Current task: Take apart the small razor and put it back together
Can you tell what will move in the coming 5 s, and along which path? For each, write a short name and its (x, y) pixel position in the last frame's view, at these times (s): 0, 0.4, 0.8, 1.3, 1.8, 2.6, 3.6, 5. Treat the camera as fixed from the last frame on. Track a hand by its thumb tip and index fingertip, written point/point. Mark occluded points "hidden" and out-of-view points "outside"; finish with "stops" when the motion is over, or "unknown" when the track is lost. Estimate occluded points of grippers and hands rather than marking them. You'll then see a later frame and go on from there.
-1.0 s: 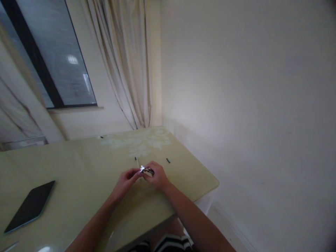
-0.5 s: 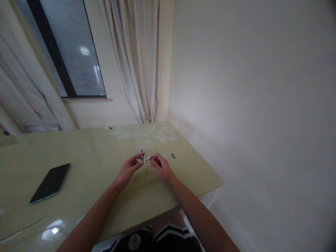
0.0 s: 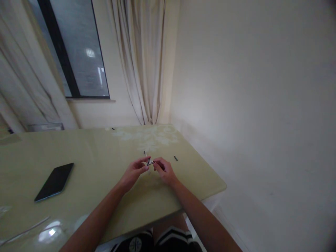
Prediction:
black and silver razor handle: (158, 165) (158, 165) (157, 164) (157, 165) (158, 165) (158, 165) (155, 164) (181, 150)
small razor blade cartridge: (149, 162) (148, 162) (147, 162) (147, 163) (148, 163) (148, 164) (148, 162) (178, 147)
left hand: (150, 167)/(150, 158) (149, 166)/(150, 157) (148, 167)/(149, 158) (148, 167)/(149, 159) (149, 167)/(150, 159) (149, 168)/(149, 159) (150, 165)/(150, 159) (148, 171)/(144, 172)
right hand: (154, 164)/(152, 164) (153, 165)/(151, 165) (153, 165)/(151, 165) (152, 166)/(150, 165) (153, 165)/(150, 165) (153, 165)/(151, 166) (153, 163)/(152, 167) (180, 152)/(180, 151)

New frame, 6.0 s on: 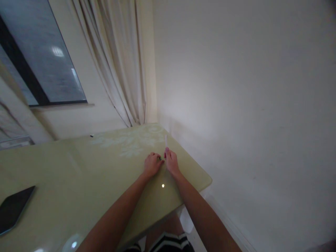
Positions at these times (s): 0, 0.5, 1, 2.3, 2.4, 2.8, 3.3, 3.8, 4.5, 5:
small razor blade cartridge: (160, 157) (133, 164) (135, 165) (123, 162) stops
white toothbrush with dark bristles: (166, 148) (143, 154) (143, 158) (141, 162) (139, 162) (139, 162) (137, 167) (136, 164) stops
left hand: (162, 160)/(161, 158) (135, 166)/(132, 160) (137, 167)/(134, 162) (128, 164)/(125, 158) stops
right hand: (167, 147)/(164, 156) (137, 158)/(138, 164) (137, 163)/(138, 167) (139, 159)/(137, 160) (138, 160)/(135, 161) (138, 161)/(135, 164) stops

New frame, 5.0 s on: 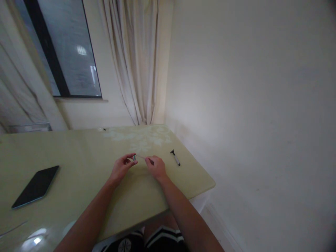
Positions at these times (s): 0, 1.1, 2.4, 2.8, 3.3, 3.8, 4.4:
black and silver razor handle: (176, 159) (176, 159) (138, 158) (134, 163) (134, 163) (134, 163) (146, 161)
small razor blade cartridge: (172, 151) (172, 151) (136, 153) (133, 155) (133, 155) (133, 155) (145, 150)
small razor blade cartridge: (134, 158) (165, 158) (126, 162) (125, 162) stops
white toothbrush with dark bristles: (146, 159) (182, 153) (182, 157) (182, 157) (149, 157) (141, 160) (141, 160)
left hand: (138, 160)/(136, 155) (165, 163)/(164, 157) (127, 165)/(127, 162) (125, 164)/(125, 161) (125, 164)/(124, 161) (131, 162)/(127, 167) (140, 165)/(139, 168)
right hand: (145, 160)/(144, 163) (184, 156)/(181, 154) (139, 161)/(141, 162) (161, 153)/(163, 153) (152, 159)/(151, 156) (152, 157)/(152, 159) (145, 155)/(142, 159)

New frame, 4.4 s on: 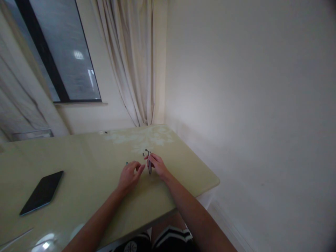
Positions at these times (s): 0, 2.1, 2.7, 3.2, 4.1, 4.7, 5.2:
black and silver razor handle: (150, 162) (169, 151) (156, 161) (154, 162) (150, 167) (151, 163) (150, 163)
small razor blade cartridge: (148, 150) hidden (171, 153) stops
small razor blade cartridge: (127, 163) hidden (147, 166) (146, 162) (143, 167) (142, 160) (141, 161)
right hand: (148, 156)/(145, 160) (170, 147)/(165, 153) (147, 162)/(146, 161) (145, 164)/(146, 163) (145, 166)/(144, 163) (148, 162)/(146, 163) (148, 163)/(146, 164)

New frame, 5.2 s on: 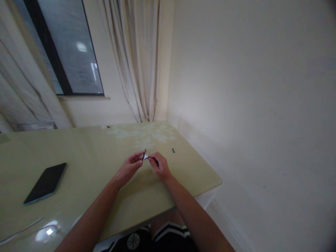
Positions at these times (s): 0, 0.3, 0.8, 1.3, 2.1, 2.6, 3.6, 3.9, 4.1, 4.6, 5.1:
black and silver razor handle: (152, 160) (153, 158) (153, 161) (153, 161) (153, 160) (176, 144) (179, 152) stops
small razor blade cartridge: (173, 150) (173, 150) (173, 150) (173, 150) (173, 150) (173, 150) (173, 150) (170, 153) (157, 160) (145, 156) (144, 156)
small razor blade cartridge: (143, 157) (143, 156) (144, 157) (144, 159) (144, 156) (174, 138) (175, 146) stops
white toothbrush with dark bristles: (147, 154) (147, 154) (147, 154) (147, 154) (147, 154) (147, 154) (190, 146) (187, 148) (185, 144) (152, 150) (159, 160)
left hand: (144, 162)/(145, 153) (144, 162)/(145, 153) (145, 162)/(146, 154) (145, 162)/(145, 155) (145, 161)/(145, 154) (146, 158)/(144, 162) (173, 152)/(171, 148) (171, 155)/(169, 154) (159, 165)/(155, 162) (148, 159)/(143, 156) (147, 159)/(141, 155)
right hand: (150, 159)/(147, 160) (150, 159)/(148, 159) (150, 160)/(147, 159) (148, 160)/(144, 160) (149, 159)/(146, 159) (174, 145)/(174, 142) (185, 144)/(180, 150) (181, 144)/(177, 149) (175, 145)/(172, 148) (153, 149)/(151, 146) (153, 152)/(150, 158)

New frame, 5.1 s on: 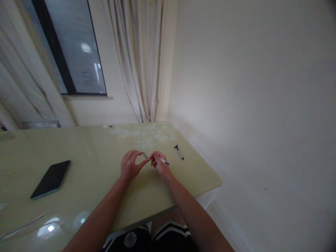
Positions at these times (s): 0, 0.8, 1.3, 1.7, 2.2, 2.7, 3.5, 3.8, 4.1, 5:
small razor blade cartridge: (145, 155) (150, 159) (152, 160) (147, 153) (146, 152) (146, 153) (149, 159) stops
left hand: (148, 158)/(143, 154) (150, 160)/(149, 160) (154, 162)/(154, 154) (149, 156)/(147, 149) (147, 156)/(146, 149) (147, 157)/(146, 150) (149, 160)/(149, 155) stops
right hand: (154, 151)/(151, 157) (152, 155)/(154, 159) (150, 158)/(150, 159) (158, 150)/(153, 150) (152, 157)/(156, 151) (152, 156)/(153, 154) (151, 154)/(155, 163) stops

